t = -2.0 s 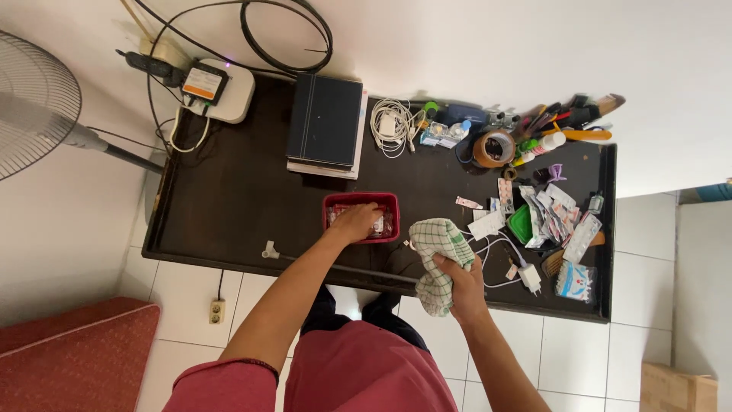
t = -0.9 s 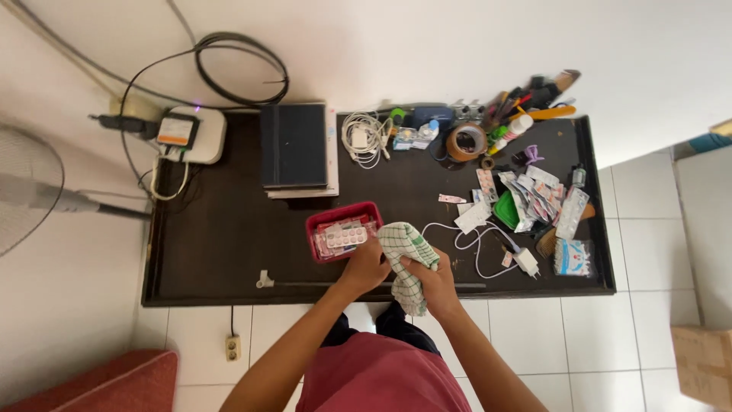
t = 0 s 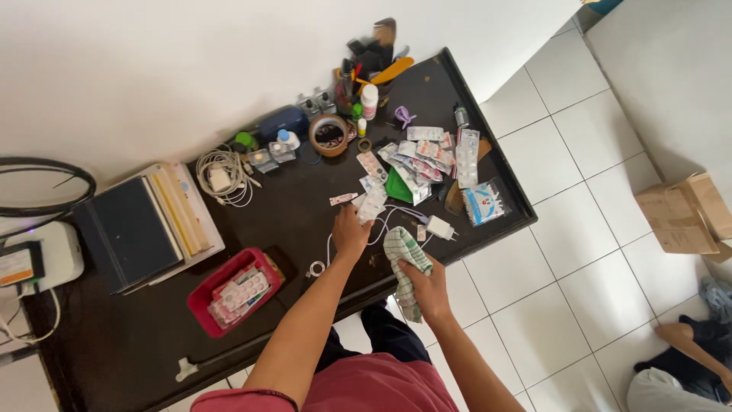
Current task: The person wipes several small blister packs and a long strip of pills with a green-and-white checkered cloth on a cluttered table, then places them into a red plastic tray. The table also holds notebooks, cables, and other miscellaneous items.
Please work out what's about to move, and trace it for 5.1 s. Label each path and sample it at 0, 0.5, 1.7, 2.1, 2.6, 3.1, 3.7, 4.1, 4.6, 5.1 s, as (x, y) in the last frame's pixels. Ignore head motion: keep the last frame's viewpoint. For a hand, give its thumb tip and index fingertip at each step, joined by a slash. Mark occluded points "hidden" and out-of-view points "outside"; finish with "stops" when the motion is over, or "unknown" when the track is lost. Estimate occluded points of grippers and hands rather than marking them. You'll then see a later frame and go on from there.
green-and-white checkered cloth: (407, 265) (408, 256) (273, 318) (213, 381) (194, 344) (197, 379) (204, 388) (194, 341) (215, 383) (213, 384)
small white blister pack: (372, 205) (366, 205) (211, 316) (212, 304) (236, 339) (213, 302) (195, 318) (232, 358) (202, 317) (201, 314)
left hand: (371, 222)/(358, 212) (363, 223)/(361, 217) (188, 319)/(221, 271) (178, 306)/(210, 267) (178, 311)/(209, 265) (184, 312)/(209, 269) (163, 327)/(186, 277) (177, 326)/(200, 283) (172, 329)/(197, 278) (170, 323)/(195, 274)
right hand: (395, 261)/(397, 255) (398, 252)/(400, 247) (269, 322)/(266, 315) (230, 373)/(195, 376) (229, 342)/(177, 340) (219, 374)/(188, 370) (248, 368)/(191, 381) (243, 331)/(181, 337) (253, 367)/(200, 376) (254, 367)/(196, 379)

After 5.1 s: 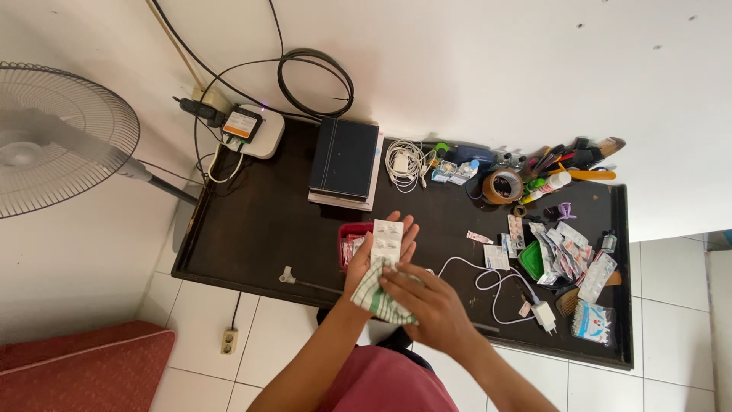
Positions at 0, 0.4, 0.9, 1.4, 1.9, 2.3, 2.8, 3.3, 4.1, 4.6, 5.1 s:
green-and-white checkered cloth: (377, 295) (381, 287) (374, 300) (395, 261) (373, 297) (386, 285) (379, 297) (377, 302) (377, 303) (403, 263) (396, 276)
small white blister pack: (387, 244) (398, 244) (384, 247) (399, 294) (388, 247) (397, 250) (401, 252) (388, 247) (389, 248) (406, 294) (413, 243)
left hand: (371, 235)/(397, 216) (380, 241)/(410, 225) (369, 238)/(395, 219) (378, 242)/(407, 226) (371, 242)/(398, 223) (376, 246)/(403, 231) (386, 251)/(415, 235) (372, 239)/(399, 221) (373, 240)/(400, 223) (397, 247)/(422, 234) (387, 240)/(415, 228)
right hand: (403, 306)/(381, 282) (392, 296)/(384, 275) (408, 311)/(379, 287) (410, 277)/(400, 248) (403, 308)/(378, 284) (405, 294)/(390, 270) (396, 306)/(384, 281) (403, 310)/(382, 287) (400, 311)/(381, 290) (432, 286)/(411, 253) (413, 292)/(400, 264)

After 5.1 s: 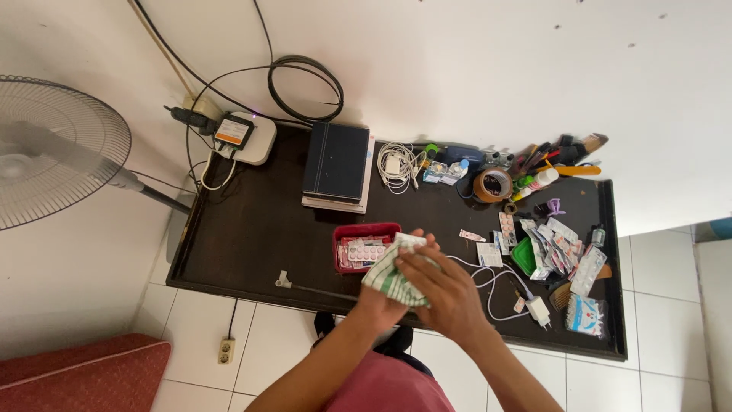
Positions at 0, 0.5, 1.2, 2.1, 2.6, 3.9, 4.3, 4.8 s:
green-and-white checkered cloth: (392, 275) (375, 293) (411, 294) (431, 290) (418, 269) (461, 271) (470, 288) (475, 304)
red plastic tray: (366, 247) (366, 247) (366, 247) (366, 247) (375, 233) (424, 240) (423, 234) (423, 234)
small white blister pack: (408, 243) (388, 245) (373, 245) (376, 251) (417, 236) stops
left hand: (383, 240)/(410, 227) (374, 238)/(399, 222) (379, 257)/(379, 222) (371, 261)/(385, 236) (341, 253)/(328, 240) (385, 244)/(379, 237) (376, 249)/(370, 244) (385, 265)/(381, 259)
right hand: (410, 290)/(396, 262) (402, 306)/(377, 281) (423, 311)/(405, 285) (438, 304)/(427, 281) (412, 261)/(414, 243) (465, 269)/(466, 264) (468, 277)/(475, 278) (477, 290)/(481, 291)

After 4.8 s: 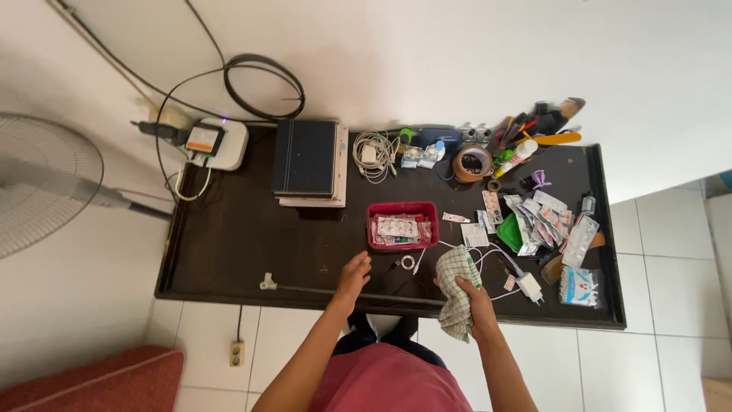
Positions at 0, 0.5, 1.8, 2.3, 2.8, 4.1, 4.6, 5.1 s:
green-and-white checkered cloth: (456, 288) (472, 304) (530, 304) (527, 278) (524, 276) (517, 250) (441, 258) (457, 262)
long strip of pills: (522, 224) (522, 224) (514, 229) (508, 226) (508, 229) (441, 242) (455, 234) (452, 228)
left hand: (367, 257)/(365, 252) (411, 276)/(418, 274) (513, 248)/(497, 244) (503, 252)/(500, 250) (493, 260)/(493, 259) (413, 214)/(444, 202) (424, 222)/(467, 212) (430, 218)/(466, 204)
right hand: (455, 274)/(464, 276) (475, 295)/(462, 286) (540, 291)/(534, 287) (539, 267)/(531, 265) (532, 265)/(528, 261) (518, 266)/(520, 237) (453, 269)/(436, 244) (477, 273)/(450, 249)

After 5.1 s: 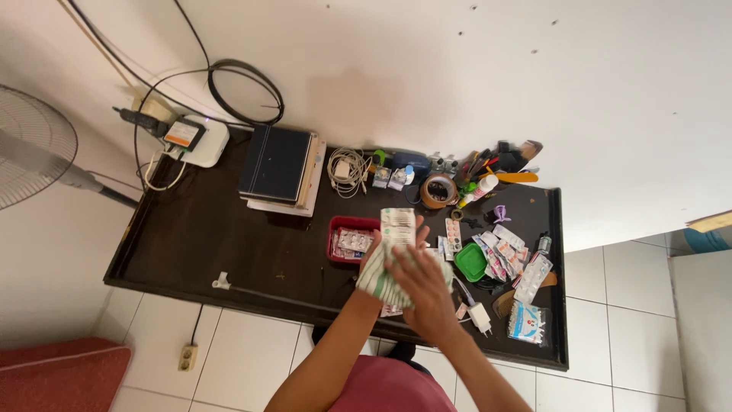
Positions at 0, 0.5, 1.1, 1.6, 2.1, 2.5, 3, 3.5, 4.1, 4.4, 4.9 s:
green-and-white checkered cloth: (391, 275) (403, 265) (390, 305) (393, 276) (401, 281) (396, 290) (408, 268) (387, 315) (402, 279) (396, 314) (431, 258)
long strip of pills: (397, 243) (413, 275) (397, 250) (402, 249) (410, 248) (403, 245) (416, 289) (393, 253) (407, 245) (401, 250) (423, 310)
left hand: (380, 231)/(417, 222) (388, 234)/(428, 226) (376, 231)/(405, 214) (372, 233)/(403, 215) (412, 243)/(432, 233) (384, 236)/(419, 221) (387, 243)/(430, 235) (373, 235)/(401, 216) (393, 236)/(423, 230) (378, 230)/(405, 214) (393, 239)/(426, 228)
right hand: (410, 287)/(384, 261) (423, 286)/(397, 254) (415, 328)/(384, 293) (409, 294)/(391, 263) (422, 304)/(399, 268) (417, 311)/(395, 276) (428, 289)/(406, 258) (407, 335)/(381, 303) (417, 294)/(399, 267) (407, 354)/(386, 301) (443, 281)/(424, 247)

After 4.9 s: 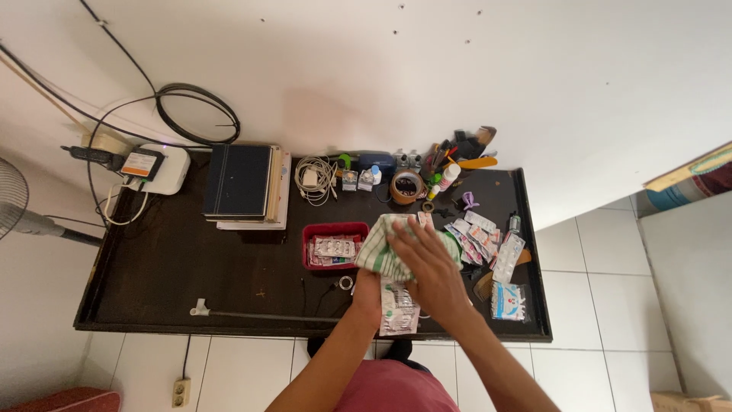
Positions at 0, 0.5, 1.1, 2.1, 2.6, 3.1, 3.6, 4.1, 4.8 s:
green-and-white checkered cloth: (396, 247) (368, 305) (366, 304) (363, 312) (384, 250) (363, 309) (376, 279) (370, 295) (368, 318)
long strip of pills: (399, 300) (371, 245) (361, 244) (357, 246) (390, 304) (363, 244) (372, 235) (375, 239) (362, 247)
left hand: (359, 236)/(391, 220) (347, 234)/(377, 215) (339, 231)/(365, 211) (332, 231)/(357, 209) (347, 238)/(382, 219) (338, 230)/(365, 209) (351, 234)/(389, 218) (351, 233)/(390, 218) (338, 232)/(362, 212)
right hand: (412, 267)/(386, 237) (389, 317)/(357, 294) (386, 315)/(356, 294) (396, 327)/(355, 300) (411, 275)/(379, 241) (393, 322)/(352, 300) (401, 292)/(370, 267) (384, 308)/(361, 285) (401, 335)/(358, 309)

